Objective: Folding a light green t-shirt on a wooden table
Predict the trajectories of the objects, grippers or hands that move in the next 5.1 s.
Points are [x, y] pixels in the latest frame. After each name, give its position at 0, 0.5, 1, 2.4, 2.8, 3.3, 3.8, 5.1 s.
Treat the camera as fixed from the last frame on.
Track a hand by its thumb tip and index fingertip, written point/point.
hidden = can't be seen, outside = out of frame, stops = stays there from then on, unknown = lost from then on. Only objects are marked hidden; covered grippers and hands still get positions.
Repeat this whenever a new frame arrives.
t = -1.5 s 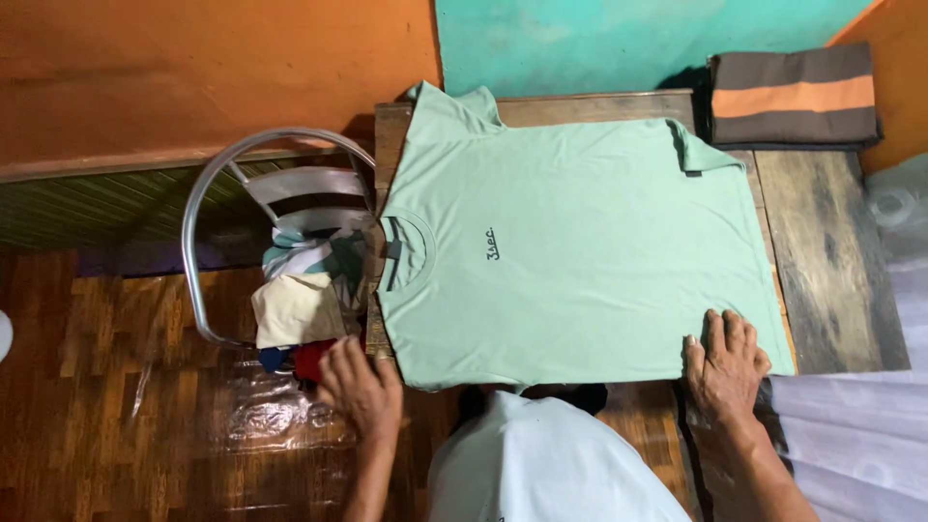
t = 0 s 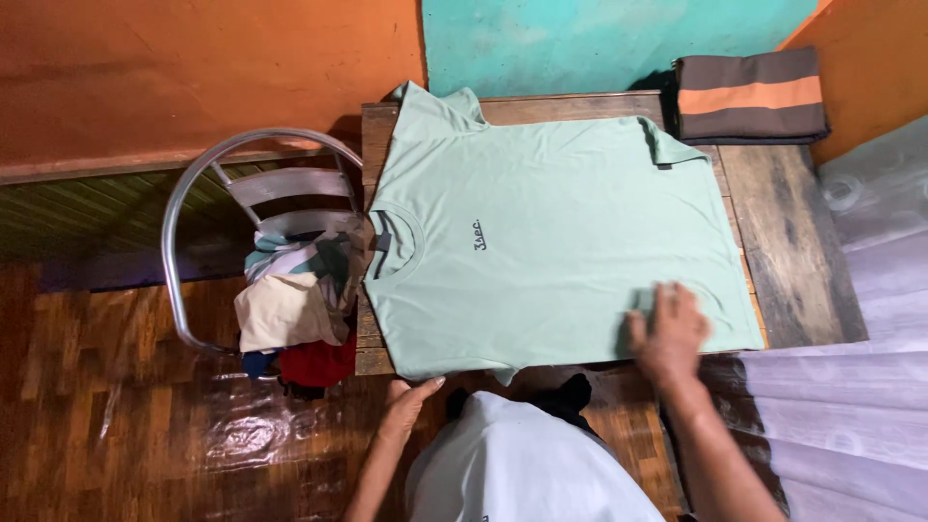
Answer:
light green t-shirt: [554, 242] [556, 242] [557, 240] [555, 240] [556, 241] [564, 237] [551, 238] [567, 219]
left hand: [443, 379]/[437, 376] [433, 397]/[417, 408] [438, 404]/[437, 408] [432, 397]/[446, 401] [408, 356]/[421, 354] [485, 333]/[458, 303] [474, 317]/[454, 293] [443, 215]/[443, 199]
right hand: [631, 309]/[654, 283] [587, 331]/[591, 303] [580, 388]/[574, 380] [503, 384]/[500, 391] [528, 337]/[511, 338] [563, 371]/[553, 374] [701, 364]/[700, 320] [745, 253]/[731, 243]

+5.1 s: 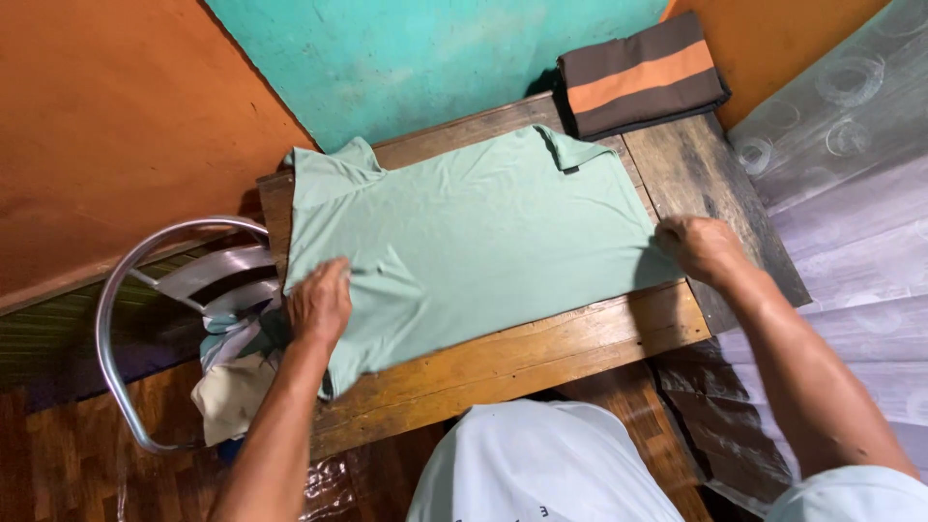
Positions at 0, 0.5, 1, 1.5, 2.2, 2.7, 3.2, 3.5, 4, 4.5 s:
light green t-shirt: [478, 252] [471, 237] [469, 235] [457, 249] [476, 251] [503, 282] [497, 286] [490, 287] [491, 284] [497, 284]
left hand: [349, 281]/[345, 264] [336, 359]/[309, 349] [313, 374]/[312, 372] [306, 376]/[303, 378] [311, 387]/[310, 398] [349, 419]/[348, 431] [342, 418]/[339, 431] stops
right hand: [668, 243]/[653, 234] [658, 274]/[668, 251] [667, 280]/[660, 260] [657, 275]/[657, 263] [687, 292]/[681, 277] [716, 301]/[713, 293] [457, 267]/[456, 257] [426, 265]/[427, 261] [422, 256]/[426, 254] [361, 283]/[349, 277]

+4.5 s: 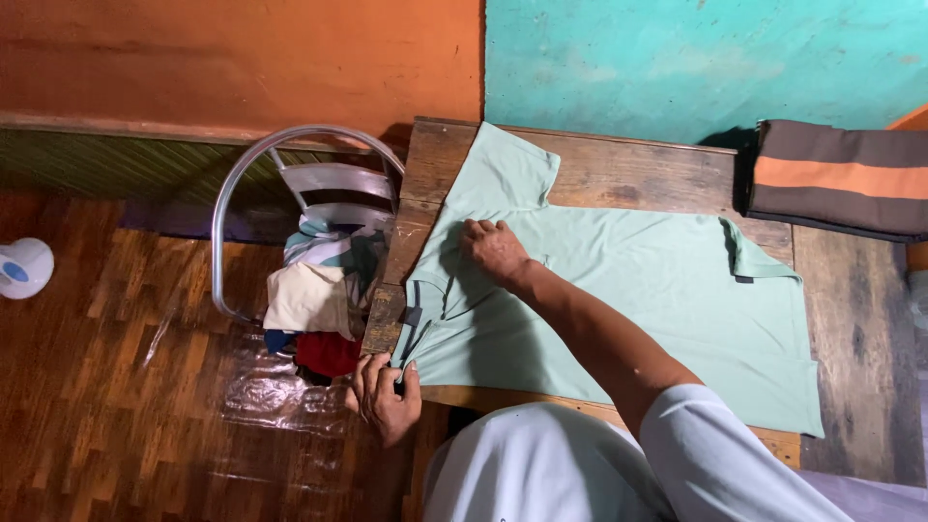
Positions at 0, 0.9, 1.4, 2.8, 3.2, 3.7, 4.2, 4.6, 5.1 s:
left hand: [410, 363]/[402, 376] [439, 355]/[425, 341] [490, 353]/[472, 318] [492, 348]/[476, 316] [487, 350]/[471, 320] [483, 344]/[469, 314] [483, 344]/[467, 322] [468, 227]/[459, 205] [508, 145]/[475, 128]
right hand: [469, 250]/[461, 239] [551, 360]/[550, 344] [705, 371]/[727, 339] [738, 257]/[760, 233] [593, 201]/[596, 196] [543, 167]/[550, 151] [578, 228]/[591, 201] [719, 311]/[739, 302] [734, 323]/[756, 313]

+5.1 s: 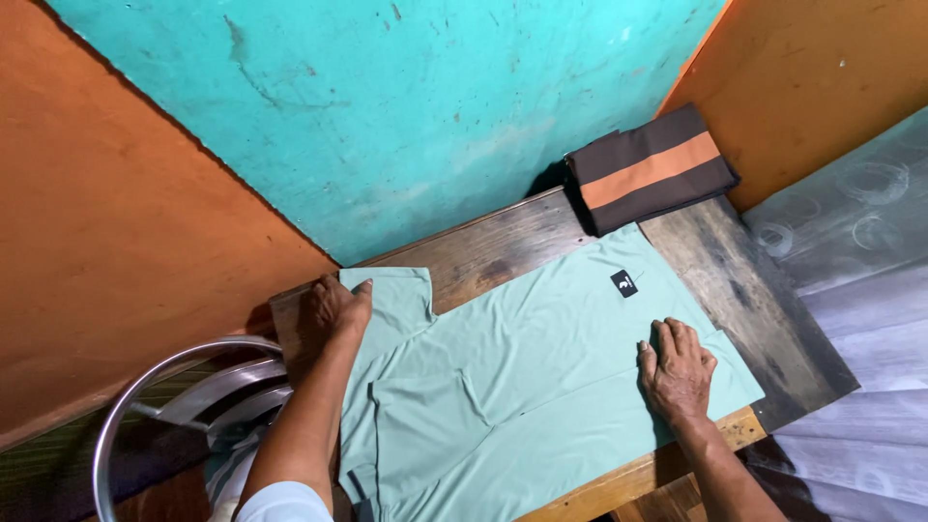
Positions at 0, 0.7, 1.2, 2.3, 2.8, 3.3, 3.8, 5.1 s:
light green t-shirt: [539, 394] [532, 395] [521, 384] [558, 404] [551, 415] [537, 423] [539, 427] [545, 437]
left hand: [368, 281]/[330, 279] [374, 292]/[350, 281] [365, 290]/[357, 283] [388, 484]/[387, 453] outside/[400, 514] outside outside outside
right hand: [643, 344]/[654, 324] [642, 326]/[656, 318] [642, 252]/[643, 231] [703, 282]/[690, 276] [708, 342]/[694, 325] [715, 352]/[702, 334] [730, 350]/[718, 333] outside/[478, 515]

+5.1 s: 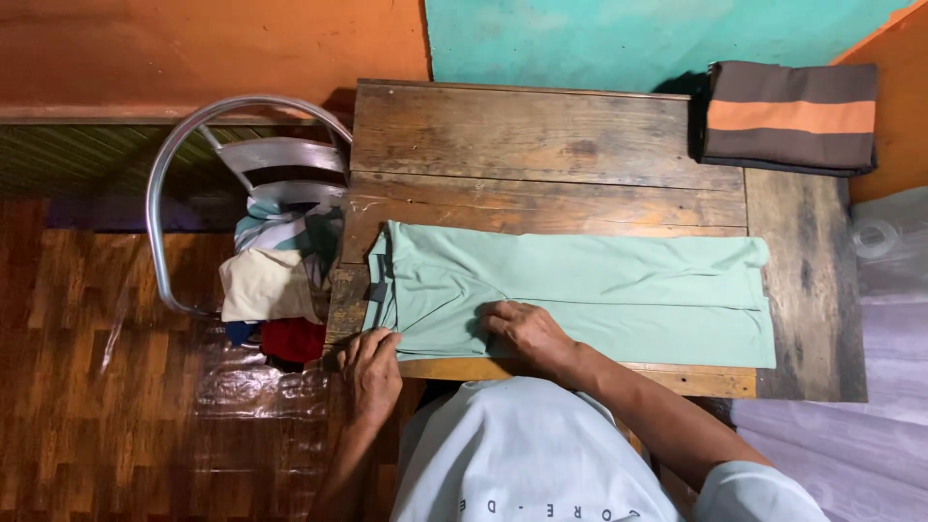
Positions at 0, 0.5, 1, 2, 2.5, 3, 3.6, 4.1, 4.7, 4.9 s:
left hand: [390, 350]/[399, 339] [397, 358]/[390, 347] [413, 247]/[386, 236] [417, 244]/[408, 229] [415, 245]/[407, 226] [416, 241]/[405, 224] [418, 237]/[407, 223] [417, 239]/[405, 224] [416, 238]/[403, 228] [417, 238]/[409, 236]
right hand: [487, 350]/[481, 328] [509, 330]/[500, 315] [582, 310]/[591, 287] [743, 252]/[747, 252] [763, 241]/[765, 259] [777, 311]/[787, 300] [775, 323]/[774, 306] [755, 287]/[770, 284] [726, 285]/[749, 272] [718, 284]/[741, 274]

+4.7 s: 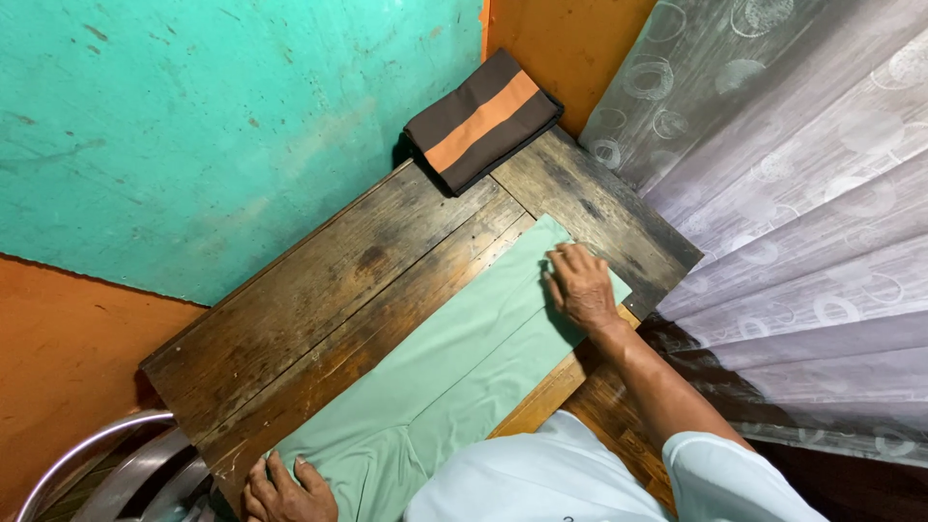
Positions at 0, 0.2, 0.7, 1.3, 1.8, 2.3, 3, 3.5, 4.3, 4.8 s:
left hand: [294, 459]/[279, 458] [293, 461]/[288, 460] [389, 428]/[359, 412] [390, 424]/[353, 412] [392, 426]/[353, 412] [384, 426]/[344, 414] [389, 405]/[360, 381] [362, 421]/[332, 397] [346, 459]/[308, 450] [343, 455]/[310, 450]
right hand: [548, 274]/[553, 252] [543, 276]/[552, 254] [503, 298]/[506, 263] [472, 316]/[470, 283] [479, 301]/[480, 281] [470, 307]/[476, 273] [477, 304]/[485, 272] [478, 303]/[485, 273] [454, 383]/[444, 344] [564, 264]/[577, 239]

